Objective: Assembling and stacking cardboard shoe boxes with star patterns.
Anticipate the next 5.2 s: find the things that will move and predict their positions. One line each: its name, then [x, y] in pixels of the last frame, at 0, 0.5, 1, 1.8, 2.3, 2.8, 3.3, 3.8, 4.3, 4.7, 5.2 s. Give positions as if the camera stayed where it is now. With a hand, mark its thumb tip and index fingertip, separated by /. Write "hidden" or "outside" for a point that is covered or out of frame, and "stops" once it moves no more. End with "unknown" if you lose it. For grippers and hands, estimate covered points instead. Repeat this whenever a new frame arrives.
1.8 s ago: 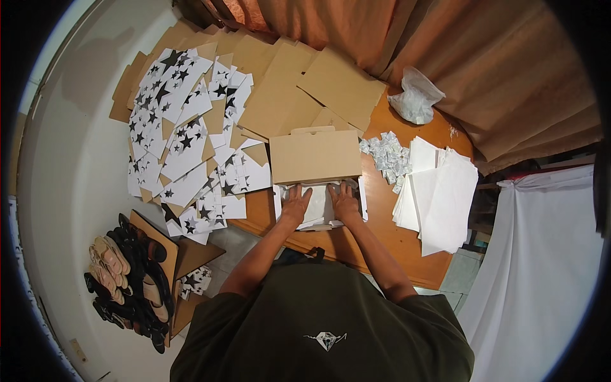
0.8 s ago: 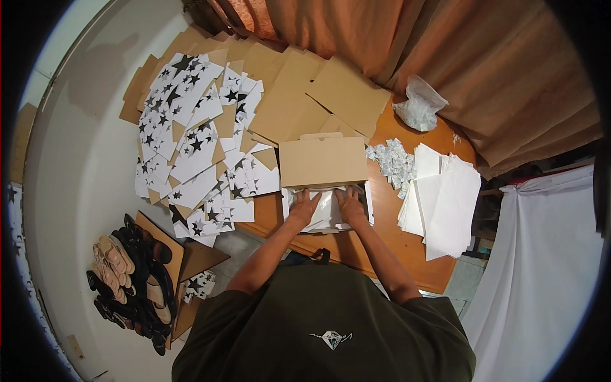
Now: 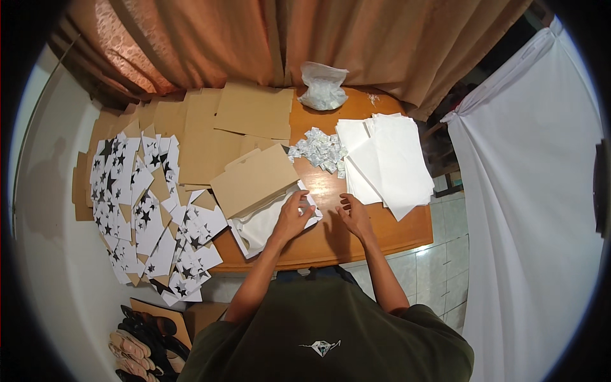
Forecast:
star-patterned shoe box: [265, 202] [265, 202] [265, 202] [265, 202] [265, 202] [265, 202] [264, 207] [267, 207] [263, 220] [269, 221] [272, 220]
small silica gel packet: hidden [339, 176] [332, 172] [321, 184] [280, 213] [275, 214] [269, 215] [264, 216] hidden hidden hidden
left hand: [314, 208]/[307, 194] [325, 181]/[320, 175] [330, 177]/[325, 173] [322, 187]/[317, 184] [279, 214]/[277, 214] [262, 212]/[254, 206] [238, 170]/[234, 162] [240, 165]/[241, 162] [248, 200]/[248, 195] [269, 236]/[265, 224] [271, 243]/[270, 236]
right hand: [337, 208]/[342, 196] [341, 182]/[342, 175] [333, 176]/[337, 170] [325, 184]/[321, 180] [285, 210]/[284, 207] [281, 209]/[281, 202] [257, 171]/[255, 162] [261, 156]/[257, 151] [268, 191]/[269, 183] [286, 227]/[285, 217] [293, 234]/[289, 229]

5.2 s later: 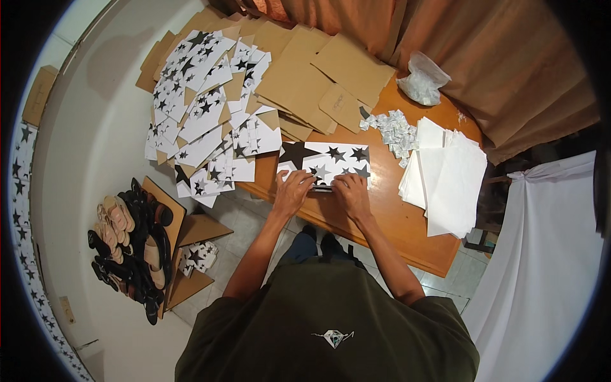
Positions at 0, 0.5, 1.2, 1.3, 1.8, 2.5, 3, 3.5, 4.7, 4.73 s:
star-patterned shoe box: [324, 165] [324, 166] [324, 167] [324, 166] [324, 167] [325, 166] [327, 166] [356, 160] [156, 204] [150, 219]
left hand: [310, 187]/[314, 179] [310, 189]/[315, 183] [318, 195]/[319, 191] [318, 194]/[320, 191] [318, 194]/[319, 190] [318, 193]/[319, 187] [320, 187]/[338, 175] [332, 170]/[347, 153] [200, 246]/[162, 242] [197, 258]/[160, 254]
right hand: [335, 190]/[334, 183] [335, 194]/[334, 188] [334, 201]/[330, 192] [335, 201]/[329, 192] [332, 200]/[330, 190] [332, 196]/[329, 188] [364, 155]/[368, 147] [391, 169]/[397, 146] [222, 197]/[210, 161] [214, 210]/[200, 175]

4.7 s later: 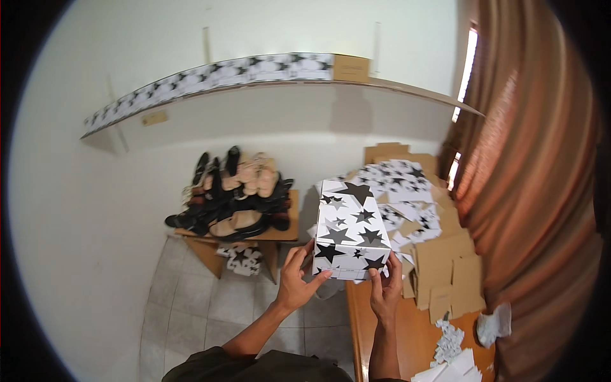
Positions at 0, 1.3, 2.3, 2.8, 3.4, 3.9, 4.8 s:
star-patterned shoe box: [349, 229] [77, 185] [67, 120] [82, 113] [87, 109] stops
left hand: [329, 272]/[313, 243] [84, 218]/[76, 207] [66, 128]/[64, 121] [82, 121]/[79, 116] [87, 117]/[85, 112] [91, 116]/[90, 111] [93, 122]/[93, 113]
right hand: [371, 268]/[386, 248] [99, 198]/[102, 183] [74, 124]/[71, 112] [90, 117]/[86, 107] [93, 115]/[90, 105] [96, 114]/[95, 105] [95, 121]/[95, 113]

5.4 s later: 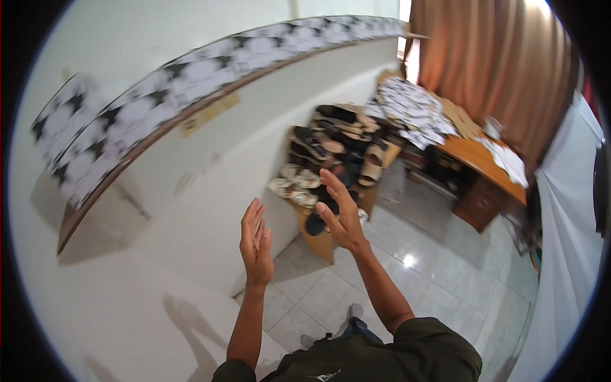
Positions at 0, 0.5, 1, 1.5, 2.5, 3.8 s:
left hand: [266, 229]/[254, 203] [424, 203]/[417, 190] [452, 167]/[446, 161] [442, 130]/[437, 128] [416, 108]/[410, 108] [403, 102]/[399, 103]
right hand: [318, 205]/[326, 173] [464, 219]/[469, 206] [479, 185]/[481, 177] [467, 143]/[468, 138] [430, 106]/[429, 104] [419, 100]/[420, 100]

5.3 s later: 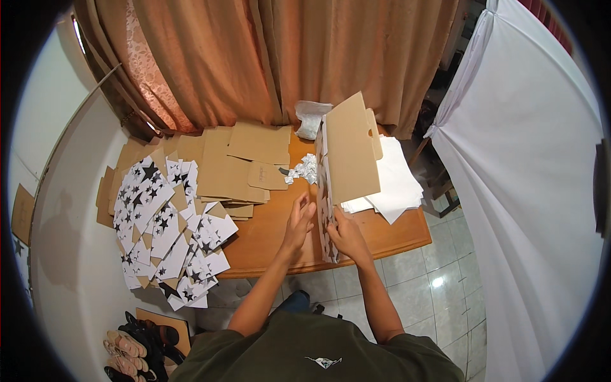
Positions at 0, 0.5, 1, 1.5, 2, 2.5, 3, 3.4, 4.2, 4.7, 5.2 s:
star-patterned shoe box blank: [339, 177] [318, 162] [309, 182] [301, 183] [315, 165] [328, 188] [319, 189] [314, 192] [306, 201] [306, 210] [306, 210]
left hand: [312, 206]/[304, 194] [321, 195]/[303, 179] [297, 195]/[276, 194] [300, 198]/[272, 191] [313, 196]/[270, 162] [298, 206]/[297, 172] [290, 200]/[290, 175] [287, 217]/[295, 192] [303, 221]/[287, 206] [301, 241]/[284, 213] [305, 242]/[297, 218]
right hand: [330, 224]/[330, 209] [317, 209]/[323, 195] [343, 186]/[341, 174] [341, 193]/[325, 180] [332, 205]/[335, 168] [342, 207]/[344, 179] [341, 195]/[339, 179] [339, 202]/[334, 191] [321, 206]/[325, 195] [310, 213]/[323, 198] [312, 213]/[321, 197]

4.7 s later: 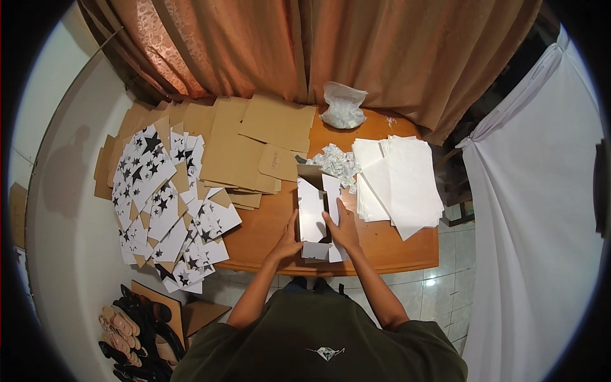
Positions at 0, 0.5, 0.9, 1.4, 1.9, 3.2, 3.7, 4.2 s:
left hand: [309, 241]/[295, 208] [313, 246]/[309, 217] [316, 256]/[309, 215] [314, 250]/[307, 218] [303, 255]/[308, 236] [303, 244]/[310, 234] [303, 241]/[309, 227] [310, 232]/[311, 217]
right hand: [324, 216]/[340, 200] [325, 216]/[339, 198] [320, 217]/[336, 198] [320, 220]/[334, 198] [321, 221]/[337, 199] [323, 225]/[337, 197] [320, 228]/[334, 201] [321, 230]/[333, 204]

